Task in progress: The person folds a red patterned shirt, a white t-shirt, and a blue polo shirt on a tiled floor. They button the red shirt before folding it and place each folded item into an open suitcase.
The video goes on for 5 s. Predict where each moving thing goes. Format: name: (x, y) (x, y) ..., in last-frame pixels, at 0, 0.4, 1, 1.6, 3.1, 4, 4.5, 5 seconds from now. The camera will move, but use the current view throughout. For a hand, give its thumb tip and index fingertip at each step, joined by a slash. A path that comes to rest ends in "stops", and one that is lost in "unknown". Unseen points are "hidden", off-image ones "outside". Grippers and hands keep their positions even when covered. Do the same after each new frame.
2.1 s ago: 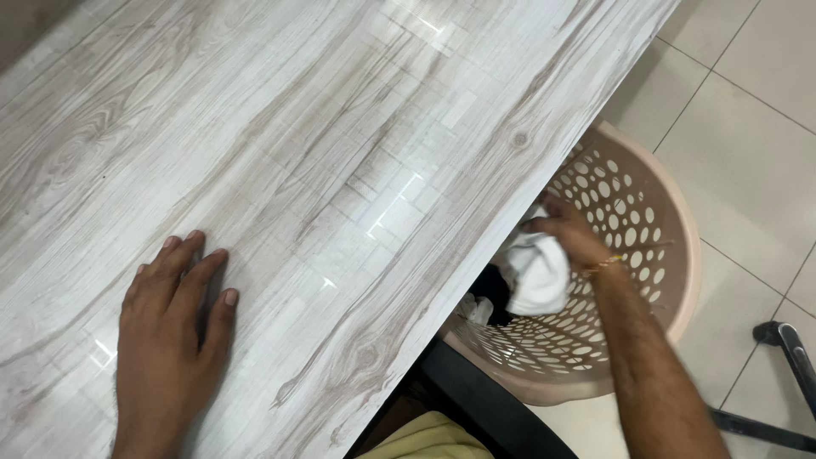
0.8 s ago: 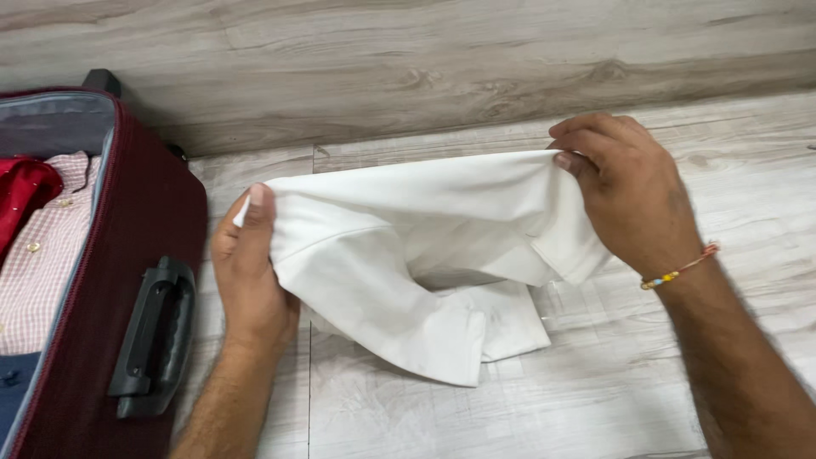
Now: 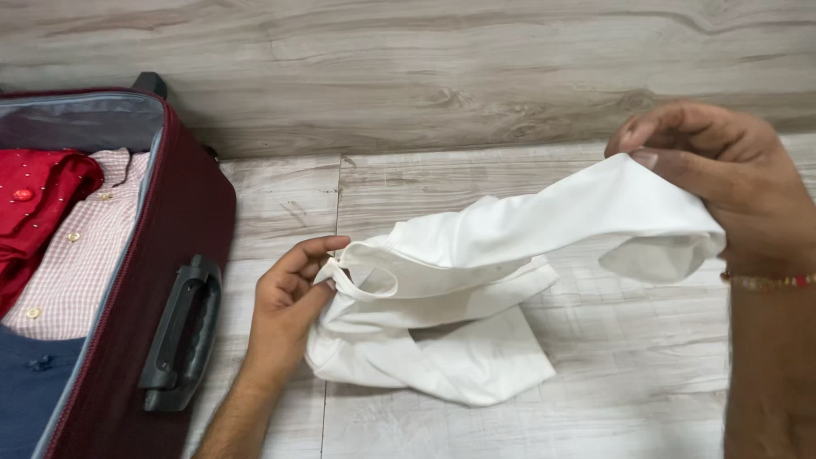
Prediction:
white long-sleeved t-shirt: (472, 261) (380, 240) (486, 289) (460, 247) (469, 229) (503, 231) stops
left hand: (336, 278)/(343, 238) (333, 259)/(324, 229) (413, 313)/(417, 290) (409, 228)/(389, 190) (393, 306)/(399, 296) (437, 304)/(412, 238) (385, 291)/(384, 262) (426, 326)/(406, 247)
right hand: (642, 141)/(631, 136) (446, 226)/(452, 205) (582, 207)/(594, 186) (553, 260)/(550, 229) (578, 277)/(563, 240) (483, 322)/(473, 279) (494, 326)/(480, 301) (508, 320)/(506, 303)

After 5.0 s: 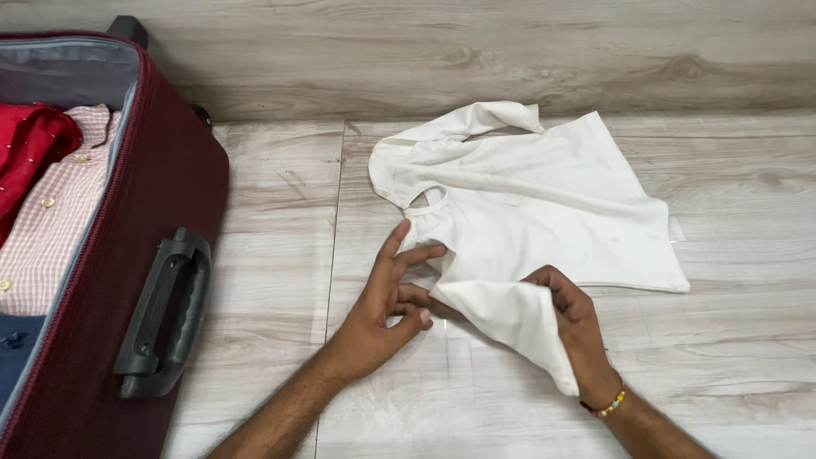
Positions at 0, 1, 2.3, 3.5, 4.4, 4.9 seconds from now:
white long-sleeved t-shirt: (523, 217) (524, 236) (472, 277) (469, 300) (475, 296) (475, 261)
left hand: (428, 315)/(411, 227) (425, 328)/(455, 312) (368, 325)/(355, 308) (404, 235)/(392, 196) (375, 209)/(359, 210) (368, 148)/(358, 144)
right hand: (517, 311)/(516, 293) (490, 456)/(507, 431) (509, 297)/(517, 273) (506, 76)/(503, 73) (567, 210)/(572, 177) (597, 165)/(600, 157)

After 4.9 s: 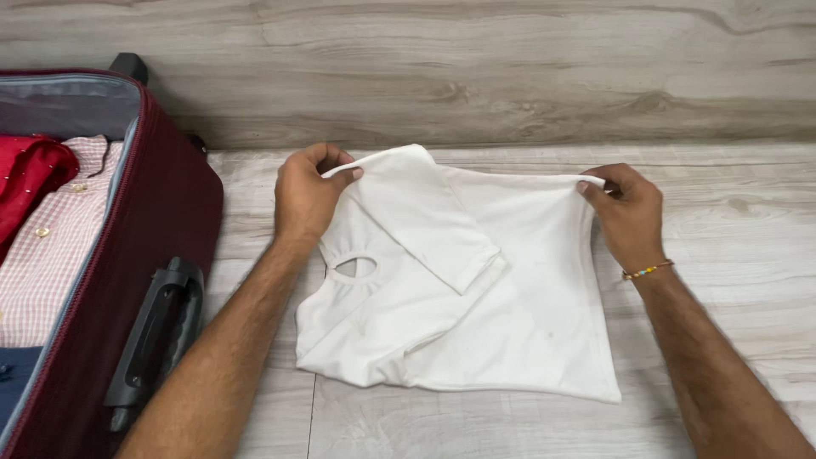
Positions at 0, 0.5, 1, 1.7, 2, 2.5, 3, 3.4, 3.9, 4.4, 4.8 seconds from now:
white long-sleeved t-shirt: (465, 280) (452, 291) (459, 293) (456, 281) (457, 280) (423, 272) (424, 280) (469, 271) (463, 272) (453, 308) (457, 190)
left hand: (360, 173)/(351, 169) (327, 329)/(333, 319) (413, 312)/(408, 256) (439, 325)/(408, 267) (372, 288)/(339, 257) (353, 290)/(317, 250) (364, 247)/(334, 210) (449, 215)/(472, 176) (435, 279)/(415, 246) (421, 305)/(395, 276) (420, 170)/(402, 127)
right hand: (579, 187)/(582, 179) (595, 326)/(582, 312) (517, 306)/(523, 256) (560, 282)/(585, 266) (575, 253)/(584, 243) (426, 338)/(422, 306) (445, 349)/(455, 298) (465, 342)/(492, 331) (457, 335)/(489, 333) (477, 313)/(498, 299) (481, 202)/(509, 181)

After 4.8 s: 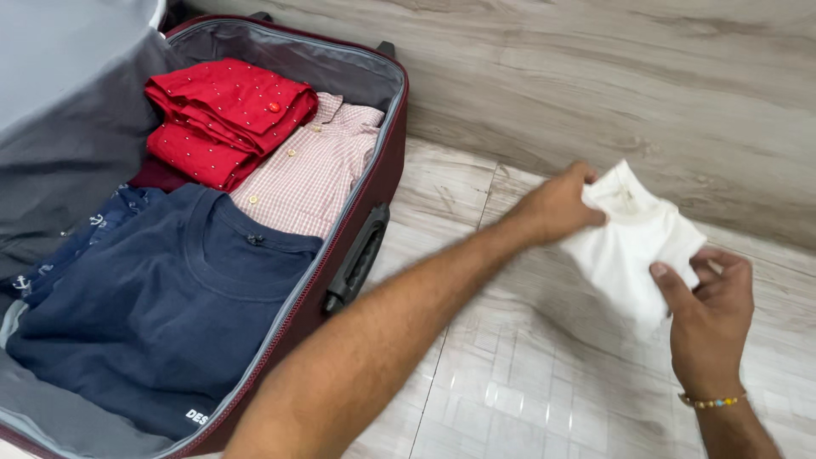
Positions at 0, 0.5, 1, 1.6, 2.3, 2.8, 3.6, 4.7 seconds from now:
white long-sleeved t-shirt: (634, 249) (356, 58) (311, 123) (317, 128) (334, 134) hidden hidden hidden
left hand: (604, 220)/(593, 177) (330, 57)/outside (295, 129)/(280, 58) (309, 154)/(315, 121) (315, 151)/(323, 126) (419, 140)/(419, 123) outside outside
right hand: (657, 268)/(694, 257) (429, 92)/(421, 92) (354, 133)/(357, 135) (343, 174)/(362, 159) (332, 126)/(338, 101) (607, 368)/(622, 327) outside outside

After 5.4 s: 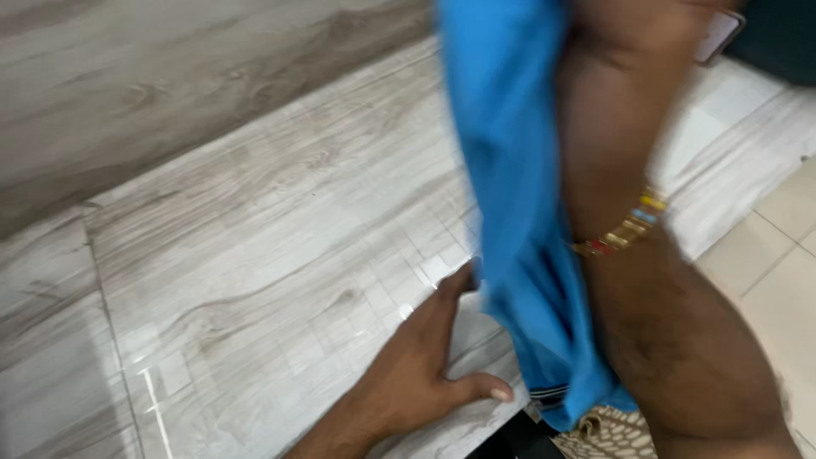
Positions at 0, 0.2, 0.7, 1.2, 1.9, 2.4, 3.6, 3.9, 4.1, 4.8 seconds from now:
blue polo shirt: (523, 204) (372, 234) (207, 285) (219, 272) (308, 283) (267, 280) (254, 236) (282, 335) (282, 376) (280, 349)
left hand: (503, 382)/(472, 280) (431, 277)/(423, 246) (23, 233)/outside (241, 329)/(199, 269) (122, 438)/(147, 347) (93, 301)/(47, 277) (238, 290)/(223, 264) (196, 411)/(202, 403) (211, 396)/(207, 336) (196, 307)/(169, 297)
right hand: (479, 82)/(462, 42) outside (289, 219)/(249, 170) (313, 253)/(295, 241) (427, 156)/(391, 156) (226, 290)/(218, 225) (299, 257)/(277, 221) (376, 326)/(400, 305) (305, 329)/(285, 265) (274, 235)/(273, 214)

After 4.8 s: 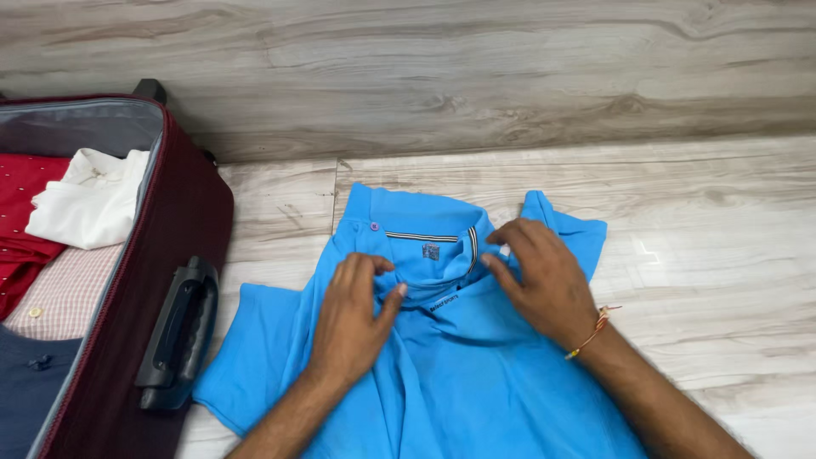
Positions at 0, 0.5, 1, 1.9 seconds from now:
blue polo shirt: (440, 357) (448, 358) (440, 341) (440, 331)
left hand: (397, 287)/(381, 267) (415, 296)/(405, 278) (397, 282)/(410, 264) (419, 255)/(411, 247)
right hand: (490, 261)/(497, 243) (501, 279)/(478, 259) (485, 213)/(465, 202) (426, 255)/(420, 243)

